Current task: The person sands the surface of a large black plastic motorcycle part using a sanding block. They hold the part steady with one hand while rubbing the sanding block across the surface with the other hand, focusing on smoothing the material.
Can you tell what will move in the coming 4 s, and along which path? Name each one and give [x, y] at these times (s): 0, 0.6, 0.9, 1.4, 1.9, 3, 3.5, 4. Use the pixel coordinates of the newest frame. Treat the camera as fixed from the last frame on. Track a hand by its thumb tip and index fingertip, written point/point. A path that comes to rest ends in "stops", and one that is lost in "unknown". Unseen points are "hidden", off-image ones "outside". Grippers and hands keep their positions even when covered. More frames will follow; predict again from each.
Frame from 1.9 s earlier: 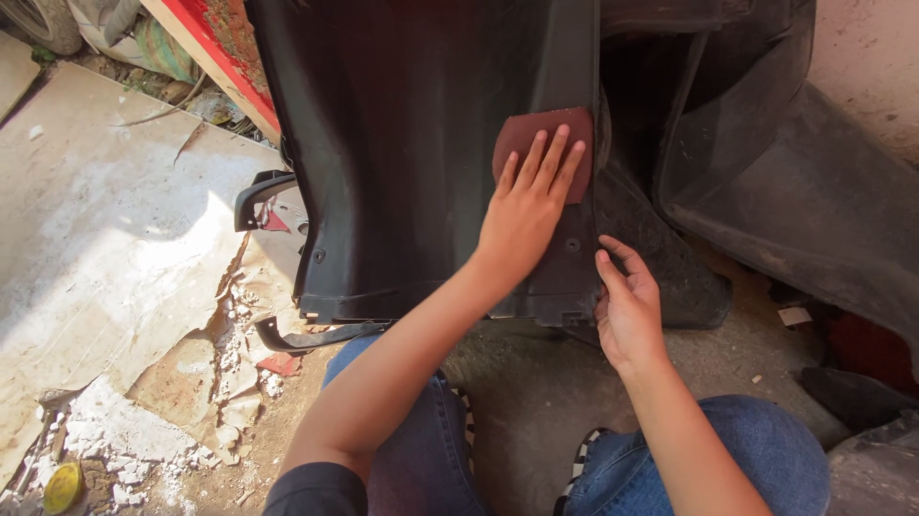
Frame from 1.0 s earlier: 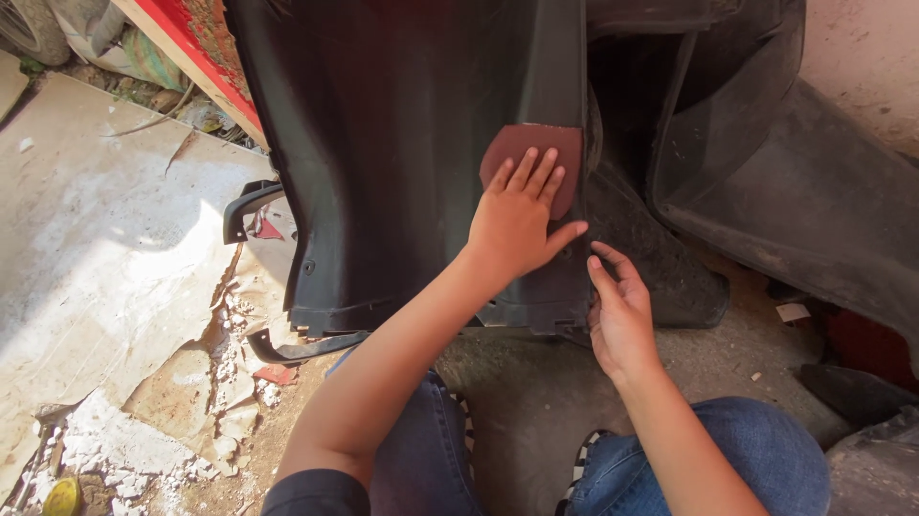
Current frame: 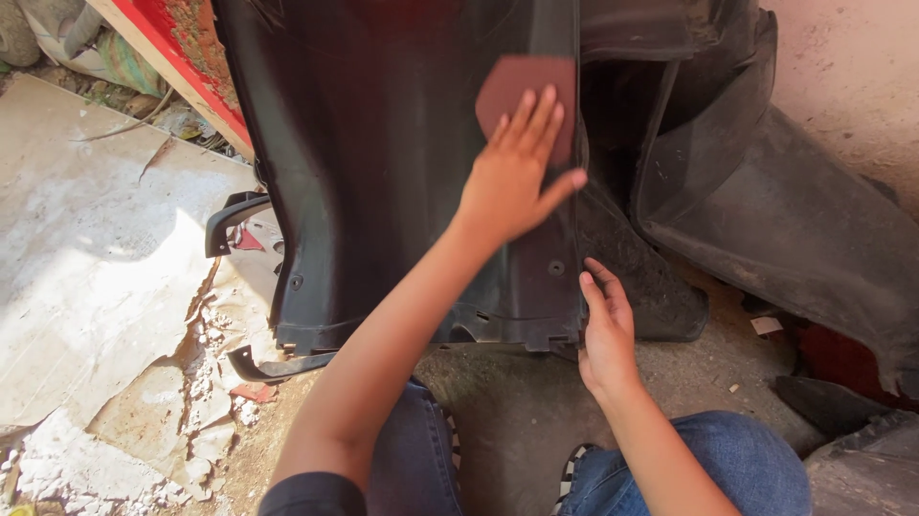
reddish-brown sandpaper: [527, 107] [534, 60] [534, 126] [532, 1] [534, 41] [545, 248] [545, 258] [550, 256]
left hand: [583, 177]/[556, 104] [567, 118]/[560, 57] [553, 183]/[559, 129] [561, 62]/[561, 1] [566, 96]/[558, 33] [579, 311]/[567, 252] [596, 316]/[572, 253] [591, 311]/[576, 252]
right hand: [587, 277]/[583, 261] [588, 274]/[579, 248] [559, 248]/[559, 227] [556, 229]/[567, 214] [555, 230]/[564, 214] [590, 231]/[570, 222] [594, 246]/[576, 238] [593, 248]/[577, 240]

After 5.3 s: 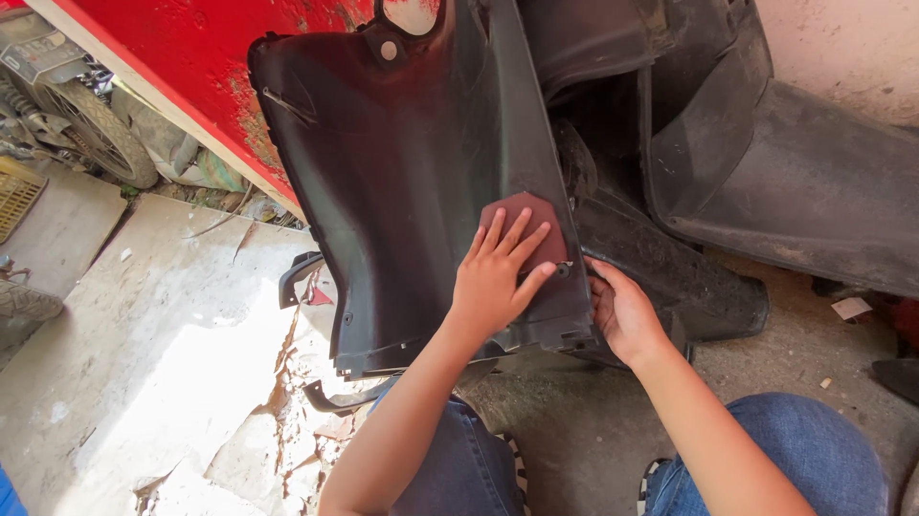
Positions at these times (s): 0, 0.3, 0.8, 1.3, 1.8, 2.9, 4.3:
reddish-brown sandpaper: [523, 234] [539, 268] [543, 271] [541, 267] [530, 249] [515, 239] [510, 225]
left hand: [558, 275]/[546, 227] [572, 313]/[558, 256] [592, 330]/[570, 261] [590, 324]/[564, 258] [574, 299]/[555, 245] [540, 257]/[534, 242] [512, 235]/[494, 199]

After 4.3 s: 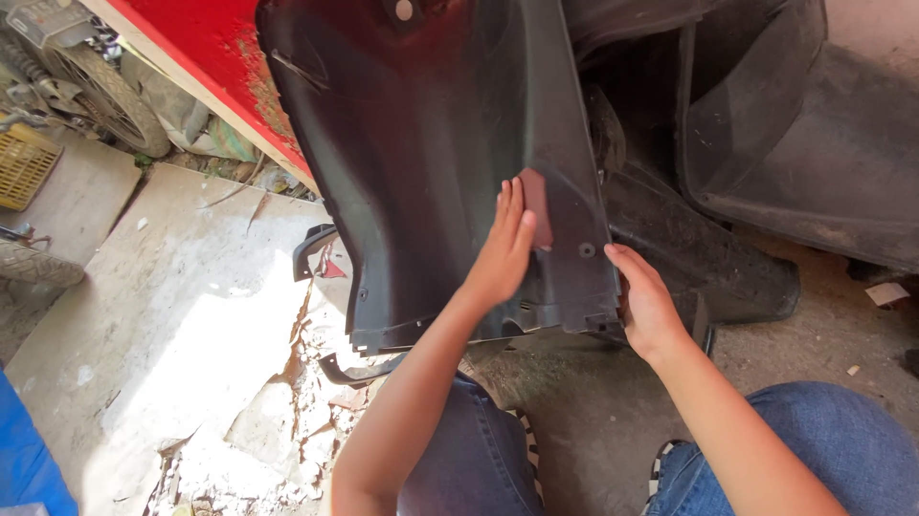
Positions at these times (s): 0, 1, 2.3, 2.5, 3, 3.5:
reddish-brown sandpaper: [531, 209] [510, 199] [578, 278] [602, 253] [595, 242] [590, 238]
large black plastic motorcycle panel: [442, 155] [440, 161] [469, 144] [489, 134] [467, 148] [464, 149]
left hand: [534, 220]/[514, 182] [518, 210]/[504, 176] [575, 324]/[550, 235] [618, 312]/[583, 230] [592, 290]/[573, 222] [575, 299]/[556, 236]
right hand: [612, 249]/[598, 248] [596, 254]/[583, 253] [648, 174]/[638, 185] [693, 118]/[682, 135] [678, 129]/[698, 98] [584, 265]/[561, 235]

